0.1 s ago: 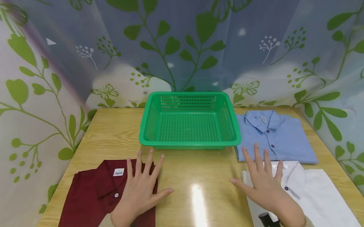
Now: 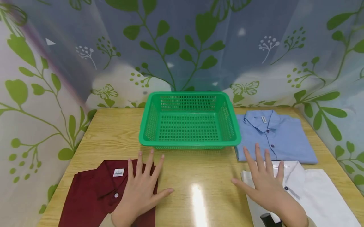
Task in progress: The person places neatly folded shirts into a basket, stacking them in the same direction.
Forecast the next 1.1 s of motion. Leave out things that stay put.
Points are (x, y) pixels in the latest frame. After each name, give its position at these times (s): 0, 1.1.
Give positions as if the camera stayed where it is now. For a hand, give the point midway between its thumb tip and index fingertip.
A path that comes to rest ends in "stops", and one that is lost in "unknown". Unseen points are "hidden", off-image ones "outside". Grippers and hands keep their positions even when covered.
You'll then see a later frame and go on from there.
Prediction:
left hand: (170, 169) (210, 183)
right hand: (236, 159) (290, 146)

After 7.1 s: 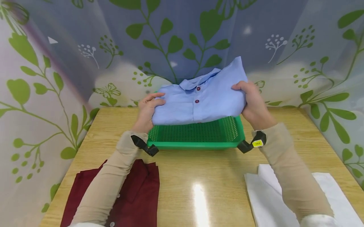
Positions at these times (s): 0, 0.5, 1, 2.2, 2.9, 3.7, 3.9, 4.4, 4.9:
folded light blue shirt: (199, 102) (195, 113) (194, 120) (191, 124) stops
left hand: (166, 98) (164, 103) (167, 107) (166, 108) (171, 103) (174, 114) (175, 110) (181, 111) (178, 111)
right hand: (230, 83) (224, 103) (222, 112) (217, 115) (213, 106) (207, 111) (203, 109) (201, 112) (202, 108)

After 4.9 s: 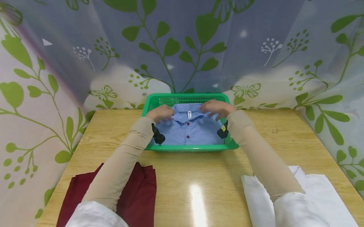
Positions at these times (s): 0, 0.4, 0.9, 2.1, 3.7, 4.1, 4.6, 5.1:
folded white shirt: (308, 203) (308, 203) (308, 203) (308, 203) (308, 203) (308, 203) (308, 203) (280, 209)
left hand: (175, 113) (171, 120) (175, 121) (175, 122) (196, 161) (208, 184) (222, 192) (221, 189)
right hand: (199, 110) (206, 116) (202, 117) (203, 123) (290, 148) (319, 175) unknown

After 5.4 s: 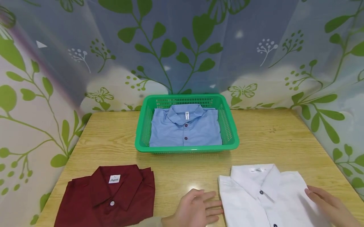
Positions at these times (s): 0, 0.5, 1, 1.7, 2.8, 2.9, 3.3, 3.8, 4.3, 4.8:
folded white shirt: (268, 208) (252, 206) (241, 205) (230, 207) (214, 209) (214, 208) (210, 199) (202, 157) (192, 124) (187, 124)
left hand: (209, 187) (204, 185) (201, 181) (199, 195) (187, 200) (185, 199) (176, 177) (168, 136) (166, 110) (164, 114)
right hand: (301, 184) (284, 182) (275, 181) (264, 183) (247, 187) (248, 186) (250, 168) (238, 127) (225, 103) (215, 106)

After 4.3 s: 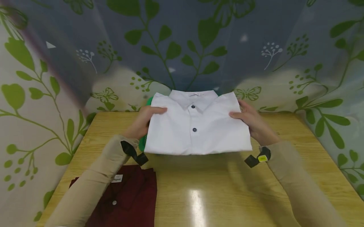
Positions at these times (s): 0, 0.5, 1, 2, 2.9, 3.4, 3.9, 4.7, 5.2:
folded white shirt: (196, 125) (190, 125) (190, 125) (188, 127) (187, 127) (187, 127) (187, 127) (188, 127) (188, 131)
left hand: (169, 111) (167, 115) (165, 118) (159, 113) (172, 118) (180, 112) (179, 117) (171, 118) (166, 129)
right hand: (228, 105) (218, 108) (217, 108) (215, 109) (207, 115) (201, 111) (203, 117) (207, 116) (208, 121)

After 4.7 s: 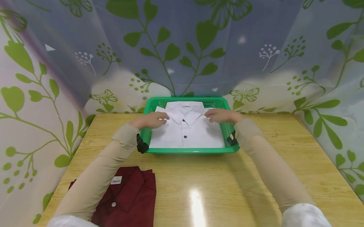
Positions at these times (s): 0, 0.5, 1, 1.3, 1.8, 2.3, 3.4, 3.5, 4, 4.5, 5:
left hand: (170, 119) (165, 130) (164, 145) (158, 150) (164, 148) (165, 150) (143, 153) (137, 157) (97, 165) unknown
right hand: (205, 117) (207, 122) (208, 130) (210, 136) (215, 145) (213, 149) (203, 158) (202, 161) (184, 165) (174, 174) (165, 180)

